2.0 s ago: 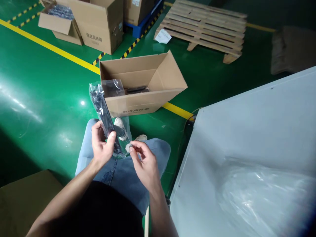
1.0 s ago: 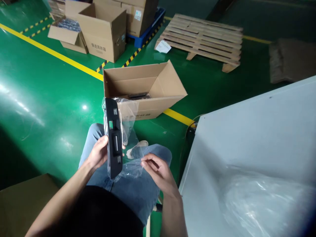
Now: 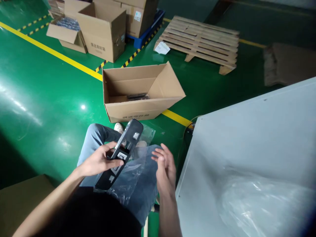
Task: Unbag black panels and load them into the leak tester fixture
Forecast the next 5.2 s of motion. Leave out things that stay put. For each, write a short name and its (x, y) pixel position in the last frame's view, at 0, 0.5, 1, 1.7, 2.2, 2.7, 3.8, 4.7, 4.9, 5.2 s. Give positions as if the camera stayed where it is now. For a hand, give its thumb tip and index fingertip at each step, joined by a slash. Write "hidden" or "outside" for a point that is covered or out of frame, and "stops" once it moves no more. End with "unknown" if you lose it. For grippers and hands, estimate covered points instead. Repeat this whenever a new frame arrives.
black plastic panel: (120, 155) (131, 157) (130, 170) (126, 179) (117, 178) hidden (110, 130) (105, 129) (103, 127) (106, 129)
clear plastic bag: (130, 166) (134, 152) (132, 164) (133, 169) (131, 169) (133, 165) (130, 135) (126, 129) (124, 128) (117, 134)
left hand: (125, 162)/(125, 154) (118, 167)/(125, 152) (111, 175)/(118, 170) (108, 184)/(110, 178) (104, 186)/(110, 177) unknown
right hand: (159, 153)/(158, 144) (156, 151)/(156, 142) (157, 163)/(150, 161) (153, 162)/(149, 162) (155, 172)/(150, 164) (151, 155)/(149, 158) (124, 161)/(121, 159) (128, 156)/(125, 156) (124, 162)/(121, 159) (139, 155)/(127, 150)

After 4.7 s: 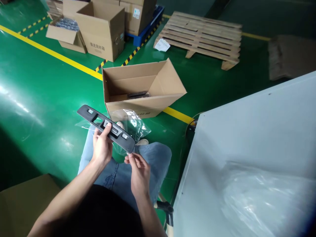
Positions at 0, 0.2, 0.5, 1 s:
black plastic panel: (106, 128) (104, 125) (107, 128) (113, 113)
clear plastic bag: (127, 126) (125, 126) (119, 132) (125, 118)
left hand: (112, 121)/(106, 125) (110, 119)/(105, 121) (112, 120)/(109, 121) (118, 109)/(116, 104)
right hand: (129, 153)/(127, 153) (126, 159)/(123, 156) (141, 152)/(129, 148) (147, 128)/(144, 127)

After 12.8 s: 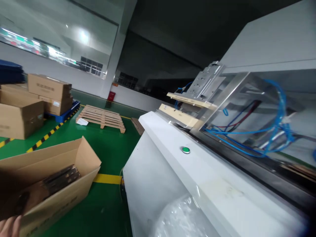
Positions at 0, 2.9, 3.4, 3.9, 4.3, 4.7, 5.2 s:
black plastic panel: hidden (131, 138) (171, 160) (249, 186) (280, 217) (296, 220) (264, 184)
clear plastic bag: hidden hidden hidden (246, 208) (270, 227) (280, 215) (265, 186)

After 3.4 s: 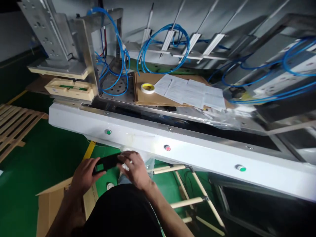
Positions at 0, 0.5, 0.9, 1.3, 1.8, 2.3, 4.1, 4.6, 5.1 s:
black plastic panel: (110, 162) (132, 130) (141, 127) (144, 127) (135, 122) (141, 126) outside hidden hidden
clear plastic bag: hidden (136, 138) (141, 134) (141, 133) (135, 123) (141, 127) outside hidden hidden
left hand: (103, 169)/(99, 158) (123, 133)/(122, 123) (132, 129)/(131, 119) (133, 131)/(135, 117) (121, 116)/(124, 115) (131, 130)/(135, 123) unknown
right hand: (117, 164)/(117, 156) (142, 143)/(138, 139) (144, 142)/(142, 139) (149, 137)/(147, 134) (150, 127)/(148, 127) (150, 125)/(150, 122) outside/(173, 213) unknown

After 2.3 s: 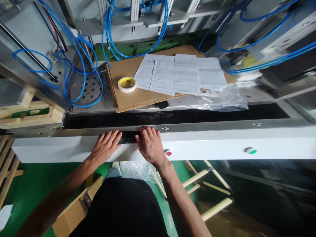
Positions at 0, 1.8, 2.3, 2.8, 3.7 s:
black plastic panel: (128, 137) outside hidden hidden hidden
clear plastic bag: (128, 138) outside hidden hidden hidden
right hand: (136, 136)/(136, 130) outside unknown

